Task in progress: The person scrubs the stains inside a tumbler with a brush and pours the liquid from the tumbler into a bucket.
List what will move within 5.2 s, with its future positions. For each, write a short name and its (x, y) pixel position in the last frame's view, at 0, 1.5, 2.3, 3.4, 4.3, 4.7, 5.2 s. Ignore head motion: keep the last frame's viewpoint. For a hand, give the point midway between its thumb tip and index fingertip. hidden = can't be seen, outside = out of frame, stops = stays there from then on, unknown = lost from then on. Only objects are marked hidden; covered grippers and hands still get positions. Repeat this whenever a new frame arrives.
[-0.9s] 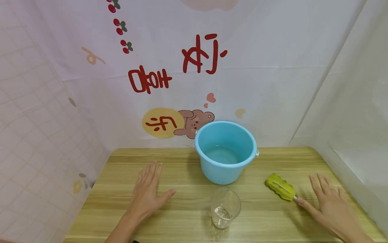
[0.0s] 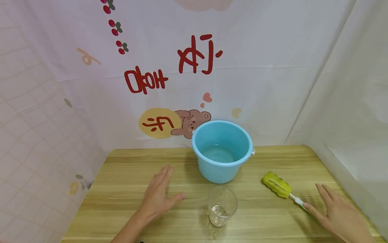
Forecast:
yellow sponge brush with green and white handle: (297, 200) (297, 200) (298, 200) (299, 196) (299, 195) (302, 193) (307, 184)
left hand: (179, 181) (211, 195) (217, 202) (224, 208) stops
right hand: (314, 195) (311, 210) (314, 220) (317, 212) (319, 211) (322, 209) (327, 200)

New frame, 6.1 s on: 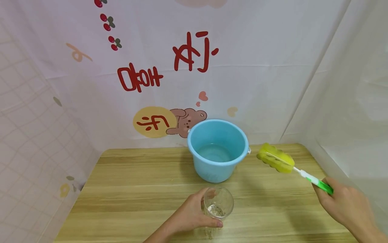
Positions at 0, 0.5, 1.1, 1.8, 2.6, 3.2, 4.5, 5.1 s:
yellow sponge brush with green and white handle: (304, 173) (300, 171) (291, 169) (275, 171) (262, 179) (255, 181) (234, 184) (227, 189)
right hand: (326, 192) (325, 189) (317, 184) (302, 179) (295, 180) (286, 176) (252, 170) (240, 171)

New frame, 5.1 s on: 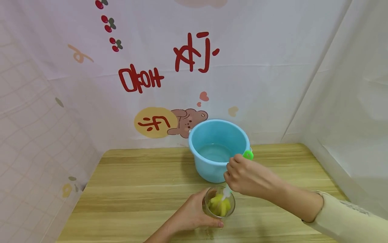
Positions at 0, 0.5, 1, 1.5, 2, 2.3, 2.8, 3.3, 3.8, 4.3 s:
right hand: (241, 172) (238, 176) (229, 180) (229, 172) (238, 177) (242, 177) (238, 182) (230, 178) (234, 171) (243, 173)

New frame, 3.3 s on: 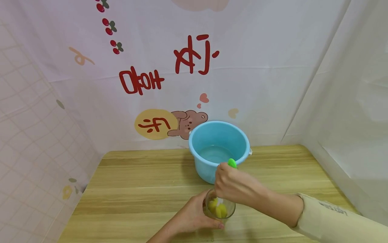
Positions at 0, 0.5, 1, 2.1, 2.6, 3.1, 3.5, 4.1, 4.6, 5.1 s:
yellow sponge brush with green and white handle: (222, 192) (224, 189) (230, 189) (223, 194) (221, 188) (230, 186) (232, 192) (225, 196) (222, 189) (228, 184)
right hand: (230, 180) (234, 172) (243, 174) (234, 182) (232, 169) (243, 169) (248, 173) (240, 178) (235, 170) (243, 166)

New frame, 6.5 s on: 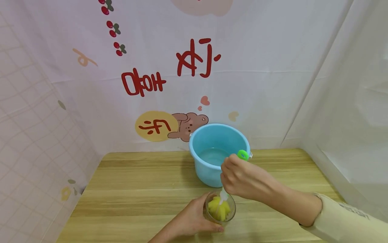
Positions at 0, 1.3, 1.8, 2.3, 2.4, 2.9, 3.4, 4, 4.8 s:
yellow sponge brush with green and white handle: (225, 192) (238, 187) (232, 191) (231, 182) (231, 179) (234, 179) (239, 183) (235, 185) (243, 176)
right hand: (237, 172) (256, 168) (251, 169) (248, 159) (248, 159) (250, 162) (259, 165) (253, 165) (266, 160)

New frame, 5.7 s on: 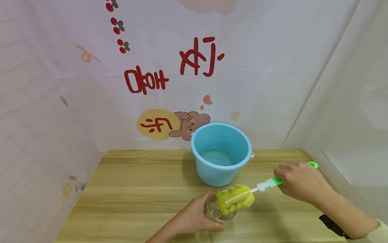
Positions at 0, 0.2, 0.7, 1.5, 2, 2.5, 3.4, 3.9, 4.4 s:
yellow sponge brush with green and white handle: (262, 186) (264, 189) (269, 194) (278, 199) (283, 201) (290, 202) hidden hidden (296, 205)
right hand: (287, 183) (281, 185) (285, 193) (299, 205) (306, 209) (310, 214) unknown

